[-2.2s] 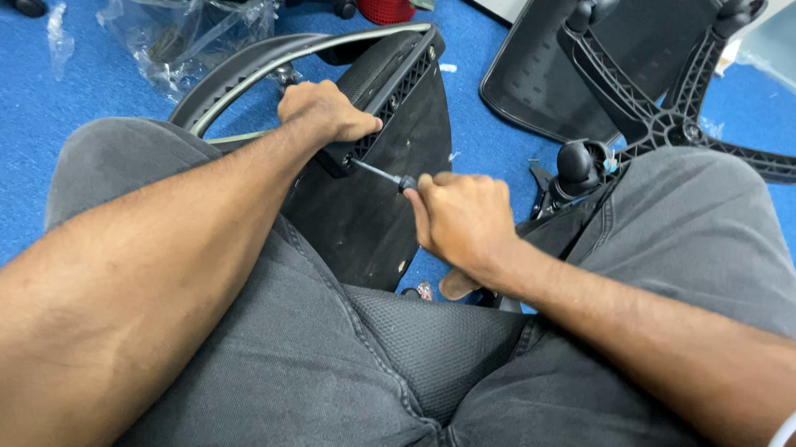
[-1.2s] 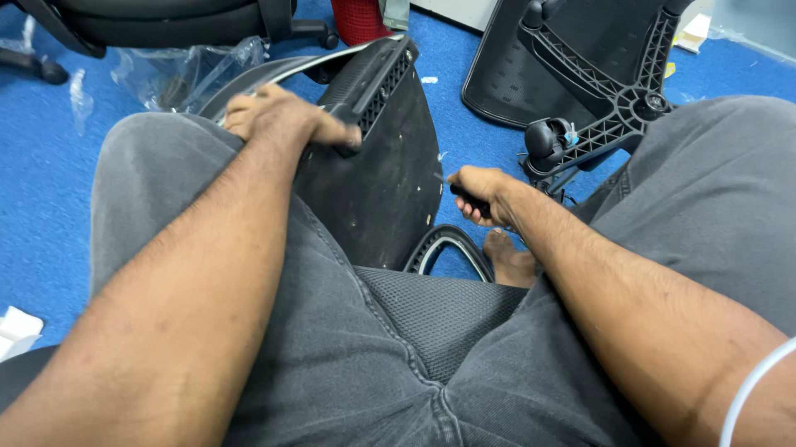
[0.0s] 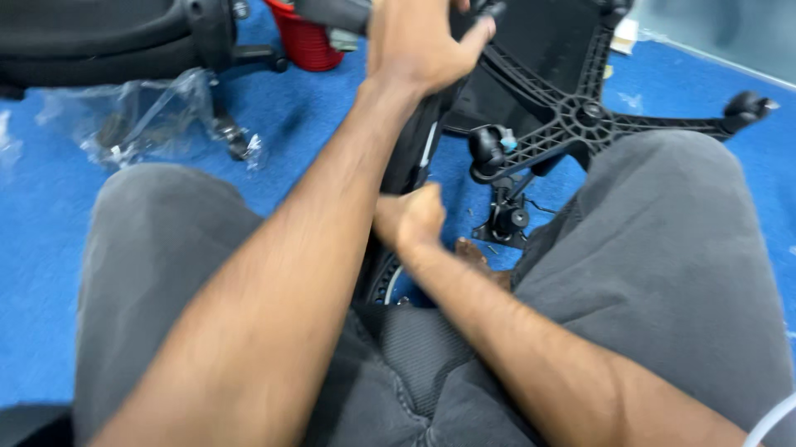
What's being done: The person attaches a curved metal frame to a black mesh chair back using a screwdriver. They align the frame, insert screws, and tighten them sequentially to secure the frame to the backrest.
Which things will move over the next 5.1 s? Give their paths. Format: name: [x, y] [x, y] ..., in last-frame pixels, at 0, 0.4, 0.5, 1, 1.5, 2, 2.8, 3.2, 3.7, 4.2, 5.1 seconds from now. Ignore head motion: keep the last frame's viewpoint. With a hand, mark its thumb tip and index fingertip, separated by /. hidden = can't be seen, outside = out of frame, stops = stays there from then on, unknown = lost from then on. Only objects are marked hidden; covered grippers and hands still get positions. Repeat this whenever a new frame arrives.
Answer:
black-handled screwdriver: [423, 171] [456, 122] [454, 122] [405, 167] [366, 204] [361, 167] [424, 276] [419, 284] [470, 144] [570, 44] [471, 108]
black mesh chair cushion with armrest: [410, 143] [419, 167] [421, 160] [337, 166] [320, 159] [353, 144] hidden hidden [348, 113] [372, 118] [365, 52]
black and silver curved armrest frame: [388, 283] [388, 283] [388, 283] [388, 283] [388, 283] [388, 283] [388, 283] [414, 283] [421, 174] [525, 94] [528, 109]
left hand: [479, 34]/[444, 17] [444, 196]/[392, 146] [455, 214]/[395, 174] [343, 140]/[296, 140] [327, 108]/[275, 84] [357, 85]/[308, 36] unknown
right hand: [360, 188]/[418, 195] [399, 130]/[421, 151] [398, 134]/[423, 151] [387, 189]/[396, 223] [337, 178]/[332, 218] [344, 165]/[337, 200] [384, 288]/[405, 308] [390, 308]/[414, 315] [427, 160]/[439, 166] [483, 101]/[493, 95] [448, 178]/[474, 151]

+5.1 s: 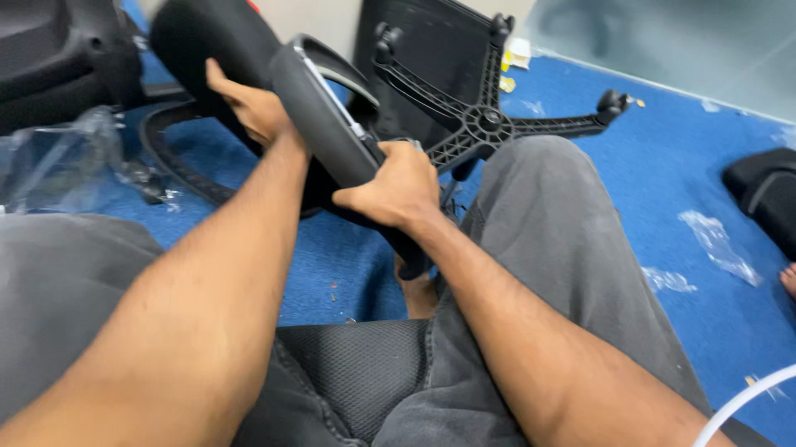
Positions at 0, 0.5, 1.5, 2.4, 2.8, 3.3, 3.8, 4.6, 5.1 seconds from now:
black-handled screwdriver: [361, 132] [436, 119] [439, 84] [356, 105] [287, 135] [388, 174] [397, 189] [351, 174] [334, 172]
black mesh chair cushion with armrest: [255, 87] [230, 106] [307, 182] [294, 175] stops
black and silver curved armrest frame: [348, 143] [411, 159] [402, 139] [334, 135] [303, 140] [301, 191] [292, 183] [237, 164] [236, 163]
left hand: [296, 68]/[207, 64] [266, 108]/[212, 120] [330, 166]/[251, 146] [239, 52]/[287, 87] outside/[258, 54] [171, 36]/[187, 99] [172, 55]/[222, 115] [205, 140]/[196, 159] [200, 152]/[160, 153]
right hand: [346, 198]/[373, 169] [383, 158]/[402, 155] [384, 129]/[392, 128] [309, 164]/[346, 140] [244, 194]/[296, 178] [377, 185]/[390, 204] [380, 201]/[397, 218] [332, 184]/[342, 206] [321, 197]/[323, 207]

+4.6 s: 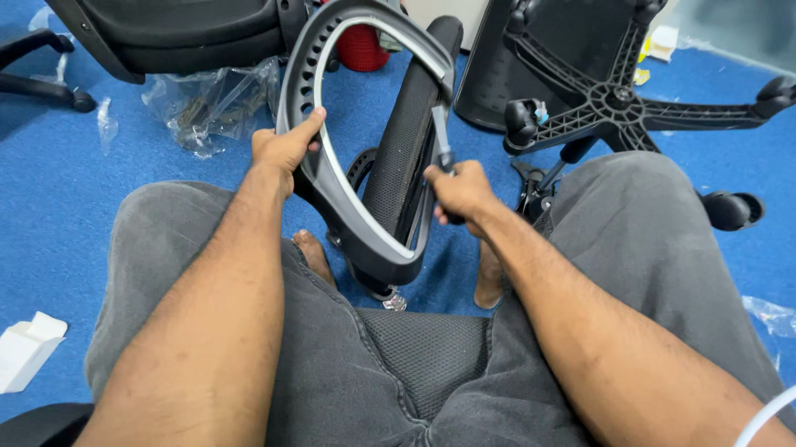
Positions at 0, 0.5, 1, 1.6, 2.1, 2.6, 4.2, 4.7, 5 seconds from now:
black-handled screwdriver: [445, 161] [430, 158] [420, 158] [437, 156] [427, 193] [420, 187] [452, 271] [528, 209] [519, 214]
black mesh chair cushion with armrest: [404, 149] [404, 149] [404, 149] [405, 143] [410, 138] [414, 132] hidden [324, 146] [335, 137]
black and silver curved armrest frame: [367, 143] [360, 136] [354, 148] [349, 139] [339, 126] [347, 127] hidden [285, 184] [294, 173]
left hand: [321, 115]/[309, 131] [315, 125]/[283, 122] [315, 137]/[257, 136] [420, 164]/[363, 112] [411, 160]/[354, 108] [418, 171]/[358, 126] unknown
right hand: [426, 169]/[431, 192] [414, 180]/[413, 190] [408, 177]/[407, 190] [422, 177]/[419, 180] [409, 198]/[403, 208] [397, 202]/[393, 212] [438, 278]/[444, 289] [469, 245]/[473, 255] [465, 254]/[472, 263]

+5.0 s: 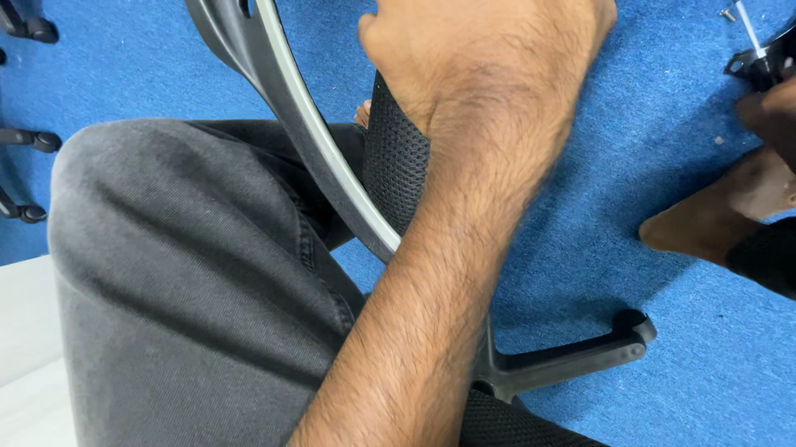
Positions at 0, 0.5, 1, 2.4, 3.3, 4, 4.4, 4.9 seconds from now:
black-handled screwdriver: [764, 65] [649, 114] [667, 10] outside outside outside outside outside
black mesh chair cushion with armrest: [439, 93] [492, 42] [558, 21] [626, 70] [645, 64] [627, 78] [617, 51] [611, 66]
black and silver curved armrest frame: [332, 86] [361, 31] outside outside outside outside [418, 3] [453, 12]
right hand: [619, 138]/[627, 153] [603, 152]/[622, 161] [623, 37]/[627, 58] outside outside outside outside/[631, 30] outside

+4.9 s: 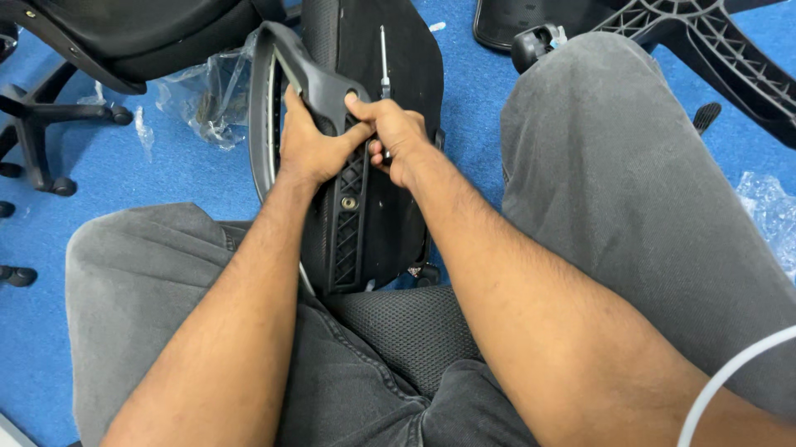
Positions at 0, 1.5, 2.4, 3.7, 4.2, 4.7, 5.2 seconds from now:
black-handled screwdriver: [386, 89] [457, 70] [464, 64] [457, 64] [442, 48] [445, 77] [452, 89]
black mesh chair cushion with armrest: [373, 149] [392, 123] [392, 123] [392, 123] [394, 124] [382, 123] [381, 123]
black and silver curved armrest frame: [298, 137] [340, 118] [337, 115] [332, 113] [312, 105] [278, 118] [275, 121]
small metal screw: [351, 96] hidden hidden hidden hidden hidden [369, 89]
left hand: [372, 130]/[299, 77] [298, 114]/[278, 168] [303, 112]/[268, 148] [310, 124]/[252, 174] [414, 102]/[336, 73] [378, 133]/[314, 96] [375, 149]/[308, 118]
right hand: [349, 98]/[370, 122] [441, 52]/[438, 75] [445, 50]/[444, 73] [423, 41]/[432, 68] [406, 41]/[424, 71] [445, 60]/[443, 96] [458, 90]/[463, 84]

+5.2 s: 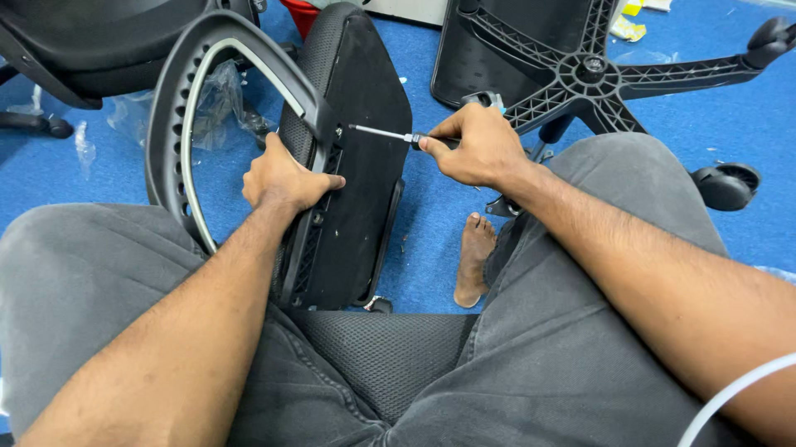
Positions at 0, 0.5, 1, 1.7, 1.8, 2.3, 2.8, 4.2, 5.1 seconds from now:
black-handled screwdriver: [417, 140] [412, 143] [414, 144] [409, 150] [407, 147] [410, 156] [401, 149] [408, 130] [402, 143]
right hand: [422, 143]/[427, 137] [420, 147]/[424, 140] [423, 148]/[427, 144] [417, 141]/[423, 166] [421, 143]/[426, 163] [423, 164]/[428, 175] [415, 147]/[421, 168] [423, 144]/[428, 143] [416, 146]/[420, 156]

